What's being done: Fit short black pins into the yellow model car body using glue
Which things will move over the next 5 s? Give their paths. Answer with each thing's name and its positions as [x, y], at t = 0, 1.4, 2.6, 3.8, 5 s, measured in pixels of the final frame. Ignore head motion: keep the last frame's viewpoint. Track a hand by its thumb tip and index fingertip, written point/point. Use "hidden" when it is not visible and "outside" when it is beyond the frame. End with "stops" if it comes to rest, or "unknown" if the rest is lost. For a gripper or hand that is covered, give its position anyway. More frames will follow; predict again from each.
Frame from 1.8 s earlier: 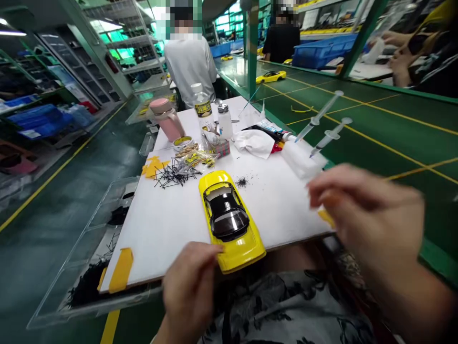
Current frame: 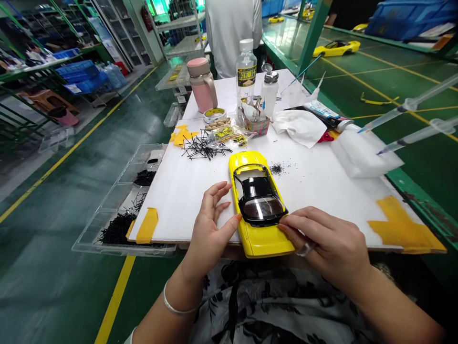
metal tweezers: [304, 249] [312, 240] [394, 273] [339, 266] [327, 161]
thin black plastic strip: [263, 224] [273, 223] [265, 224] [265, 224] hidden
left hand: [240, 213]/[226, 186] [256, 219]/[278, 180] [245, 217]/[245, 177] [244, 219]/[244, 180] [233, 208]/[229, 192]
right hand: [286, 223]/[281, 226] [291, 219]/[286, 221] [378, 259]/[325, 239] [307, 246]/[293, 243] [301, 161]/[298, 165]

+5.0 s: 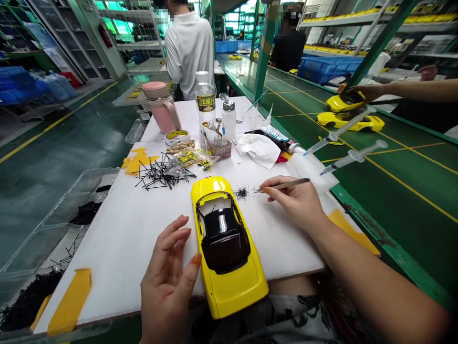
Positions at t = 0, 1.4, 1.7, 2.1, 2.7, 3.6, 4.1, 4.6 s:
metal tweezers: [283, 185] [274, 193] [273, 194] [273, 193] [264, 192] [255, 192] [277, 185] [268, 247]
left hand: [194, 253]/[187, 233] [197, 258]/[196, 243] [197, 259]/[196, 245] [198, 257]/[198, 245] stops
right hand: [261, 187]/[260, 190] [256, 196]/[252, 197] [255, 197]/[252, 197] [255, 196]/[252, 197] [247, 211]/[250, 210] [245, 211]/[246, 216] [262, 202]/[252, 205] [266, 239]/[247, 222]

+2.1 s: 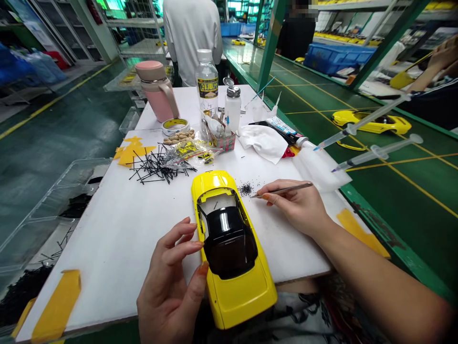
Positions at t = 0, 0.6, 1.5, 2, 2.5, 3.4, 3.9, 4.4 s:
metal tweezers: [283, 190] [276, 190] [265, 189] [292, 182] [277, 249] [272, 252] [271, 252] [287, 240]
right hand: [263, 193]/[259, 194] [257, 211]/[259, 210] [253, 210]/[254, 215] [273, 201]/[262, 204] [275, 240]/[253, 222] [271, 241]/[252, 223] [271, 243]/[252, 225] [273, 232]/[275, 242]

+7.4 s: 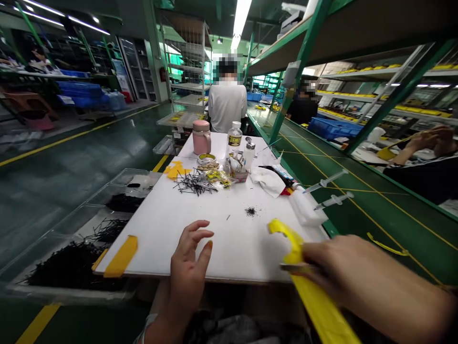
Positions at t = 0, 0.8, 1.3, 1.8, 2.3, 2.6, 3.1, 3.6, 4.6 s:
yellow model car body: [311, 291] [240, 244] [240, 244] [243, 245] [246, 239] [245, 243] [243, 242] stops
metal tweezers: [301, 269] [334, 226] [348, 209] [331, 197] [339, 212] [347, 226] [353, 242] [332, 255] [294, 251]
glue syringe with purple tip: [333, 202] [333, 202] [331, 193] [341, 191] [337, 204] [333, 216] [333, 238] [307, 248] [266, 245]
left hand: [208, 241]/[212, 238] [189, 192]/[191, 193] [207, 193]/[208, 193] [235, 243]/[245, 227] [249, 252]/[264, 243] [238, 247]/[253, 231] [240, 244]/[255, 233] [243, 236]/[250, 216] [218, 207]/[220, 205]

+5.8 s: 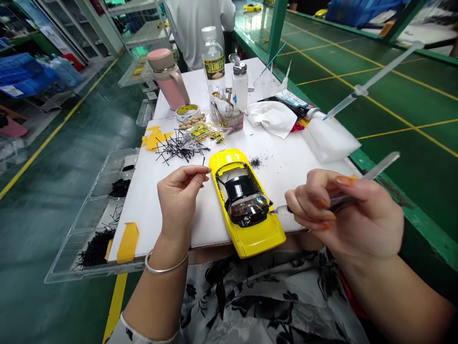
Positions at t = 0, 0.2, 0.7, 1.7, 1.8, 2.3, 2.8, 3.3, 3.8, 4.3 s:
metal tweezers: [358, 184] [356, 181] [401, 165] [359, 166] [360, 166] [376, 164] outside outside [393, 291] [324, 247]
glue syringe with purple tip: [315, 204] [317, 204] [329, 194] [303, 189] [303, 190] [309, 187] [432, 123] [371, 121] stops
thin black plastic strip: [203, 161] [203, 162] [203, 162] [202, 163] [202, 162] [202, 162] [200, 161] [183, 159] [289, 255] [265, 232]
left hand: [205, 173]/[207, 169] [205, 173]/[207, 169] [205, 172]/[206, 169] [205, 172]/[204, 169] [206, 171]/[204, 169] [206, 171]/[201, 168] [206, 169]/[200, 166] [194, 165]/[178, 154] [264, 265]/[282, 262] [230, 241]/[238, 233]
right hand: [343, 177]/[332, 211] [329, 178]/[320, 216] [371, 164]/[345, 208] [356, 158]/[340, 189] [354, 159]/[339, 189] [377, 154]/[358, 183] outside outside/[414, 80] [309, 259]/[301, 256] [281, 223]/[283, 230]

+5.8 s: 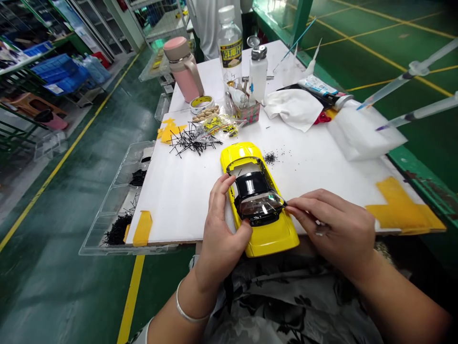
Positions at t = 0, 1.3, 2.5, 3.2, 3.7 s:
metal tweezers: [321, 229] [313, 250] [361, 174] [399, 191] [343, 120]
left hand: [245, 220]/[236, 178] [243, 224]/[235, 178] [227, 138]/[221, 136] [238, 130]/[242, 135] [232, 138]/[234, 141]
right hand: [288, 204]/[287, 206] [288, 224]/[281, 220] [326, 166]/[310, 181] [380, 168]/[336, 177] [301, 129]/[303, 127]

